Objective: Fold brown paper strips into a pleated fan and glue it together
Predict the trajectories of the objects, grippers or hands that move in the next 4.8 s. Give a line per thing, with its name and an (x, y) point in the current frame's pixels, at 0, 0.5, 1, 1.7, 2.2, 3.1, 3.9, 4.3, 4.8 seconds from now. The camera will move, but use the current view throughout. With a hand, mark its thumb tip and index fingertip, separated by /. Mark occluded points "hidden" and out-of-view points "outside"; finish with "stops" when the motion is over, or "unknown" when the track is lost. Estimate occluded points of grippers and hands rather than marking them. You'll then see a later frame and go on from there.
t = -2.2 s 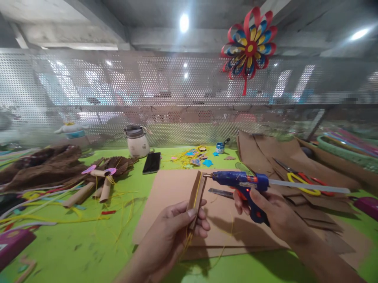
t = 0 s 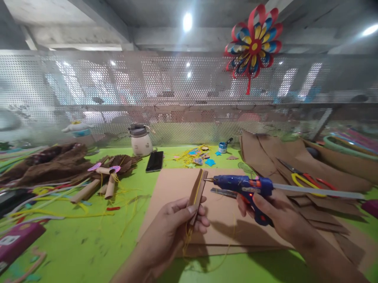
blue hot glue gun: (246, 186) (246, 187) (246, 191) (245, 190) (249, 183) (246, 198) (246, 197) (246, 196) (247, 175)
left hand: (200, 206)/(208, 203) (200, 207)/(207, 204) (199, 205)/(207, 206) (199, 207)/(208, 205) (200, 207)/(209, 203) (200, 207)/(207, 209) (201, 206)/(208, 211) (201, 206)/(208, 209) (199, 204)/(204, 200)
right hand: (250, 196)/(246, 213) (251, 198)/(248, 214) (252, 201)/(248, 217) (252, 200)/(248, 218) (255, 194)/(249, 210) (253, 210)/(250, 224) (250, 211)/(248, 219) (251, 209)/(251, 221) (242, 181)/(239, 180)

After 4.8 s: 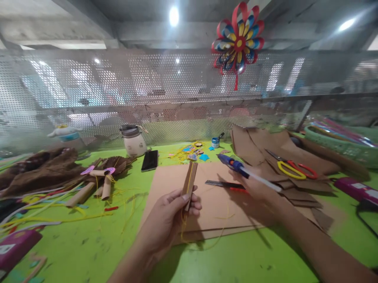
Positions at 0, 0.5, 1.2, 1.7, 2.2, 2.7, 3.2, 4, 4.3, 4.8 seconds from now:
folded brown paper strip with yellow string: (189, 186) (184, 187) (197, 190) (194, 196) (195, 194) (197, 193) (197, 194) (197, 196) (197, 196) (194, 194)
blue hot glue gun: (236, 166) (215, 169) (222, 172) stops
left hand: (193, 195)/(197, 191) (188, 196)/(193, 190) (200, 202)/(202, 203) (196, 193)/(200, 202) (197, 195)/(195, 208) (197, 199)/(196, 210) (196, 200)/(196, 210) (197, 198)/(197, 209) (196, 198)/(198, 209) (193, 198)/(194, 208)
right hand: (232, 172)/(230, 172) (220, 170)/(218, 169) (198, 182)/(202, 161) (196, 188)/(196, 170) (199, 184)/(196, 175) (203, 180)/(200, 173) (209, 171)/(202, 174) (200, 188)/(196, 174) (199, 188)/(197, 174) (207, 176)/(201, 170)

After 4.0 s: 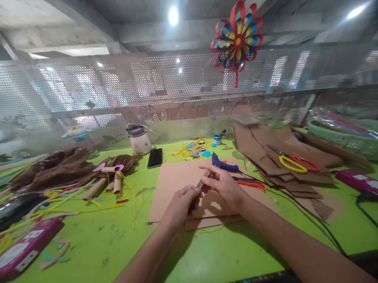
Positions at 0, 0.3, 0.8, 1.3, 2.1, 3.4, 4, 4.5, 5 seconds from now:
folded brown paper strip with yellow string: (200, 186) (200, 186) (197, 185) (196, 182) (196, 183) (191, 180) (190, 184) (202, 191) (204, 204)
left hand: (199, 188)/(200, 198) (199, 188)/(201, 198) (196, 188)/(198, 197) (198, 186)/(198, 194) (198, 187)/(198, 194) (192, 184)/(196, 191) (189, 183)/(196, 187) (196, 184)/(209, 194) (205, 191)/(210, 193)
right hand: (202, 178)/(199, 167) (202, 179)/(199, 167) (209, 168)/(203, 164) (202, 174)/(203, 165) (203, 177)/(205, 163) (207, 177)/(202, 173) (205, 175)/(210, 190) (205, 173)/(206, 179) (201, 181)/(205, 191)

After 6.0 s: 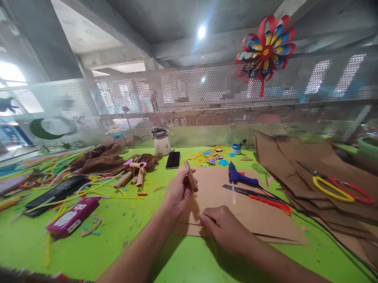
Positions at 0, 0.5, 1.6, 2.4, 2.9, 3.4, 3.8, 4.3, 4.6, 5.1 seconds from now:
folded brown paper strip with yellow string: (191, 177) (198, 188) (197, 186) (201, 186) (202, 187) (205, 190) (206, 192) stops
blue hot glue gun: (239, 177) (239, 177) (235, 175) (239, 192) (238, 197) (238, 194) (239, 194) (241, 196) (244, 190) (241, 193)
left hand: (189, 170)/(194, 171) (197, 181)/(202, 185) (197, 180)/(202, 186) (200, 181)/(206, 189) (203, 180)/(203, 188) (206, 184)/(208, 193) (207, 186)/(211, 198) (208, 186)/(211, 201) stops
right hand: (202, 217)/(208, 233) (211, 206)/(215, 219) (245, 181)/(240, 180) (247, 207)/(236, 206) (245, 210)/(236, 211) (243, 204)/(238, 211) (244, 203)/(244, 214) (247, 205)/(248, 218) (249, 200)/(250, 215) (245, 202)/(245, 215)

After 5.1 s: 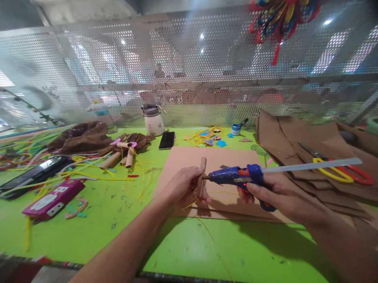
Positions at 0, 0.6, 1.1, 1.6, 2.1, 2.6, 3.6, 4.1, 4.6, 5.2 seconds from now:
folded brown paper strip with yellow string: (201, 177) (201, 177) (202, 178) (202, 179) (202, 179) (202, 178) (195, 171) (197, 172) stops
blue hot glue gun: (241, 178) (241, 185) (242, 182) (242, 189) (242, 190) (248, 161) (242, 161) stops
left hand: (204, 171)/(207, 185) (204, 171)/(206, 182) (204, 172)/(208, 186) (205, 173)/(204, 181) (204, 173)/(204, 181) (204, 171)/(205, 184) (198, 168)/(198, 176) stops
right hand: (246, 188)/(243, 200) (249, 196)/(249, 209) (249, 193)/(251, 208) (249, 201)/(252, 214) (249, 203)/(253, 217) (248, 169)/(244, 174) (196, 186)/(202, 176) (204, 184)/(205, 172) (208, 185)/(206, 172) (208, 188)/(207, 173)

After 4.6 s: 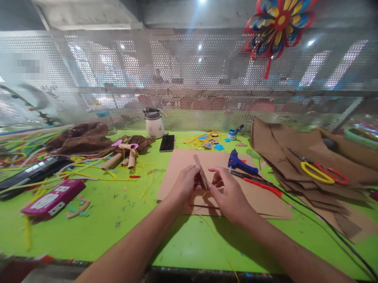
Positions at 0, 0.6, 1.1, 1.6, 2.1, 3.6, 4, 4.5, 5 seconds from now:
folded brown paper strip with yellow string: (201, 172) (201, 171) (205, 170) (207, 173) (207, 173) (205, 178) (202, 174) (209, 175) (211, 176)
left hand: (203, 167)/(200, 174) (202, 166)/(201, 174) (208, 167)/(206, 176) (210, 169)/(208, 175) (209, 168)/(209, 173) (209, 173)/(212, 180) (203, 169)/(206, 176) (211, 169)/(209, 177) (215, 171)/(212, 181)
right hand: (210, 183)/(208, 172) (211, 186)/(209, 173) (210, 178)/(210, 168) (212, 177)/(213, 167) (220, 171)/(219, 165) (220, 188)/(205, 178) (223, 181)/(212, 169) (215, 184)/(214, 189) (214, 182)/(215, 191)

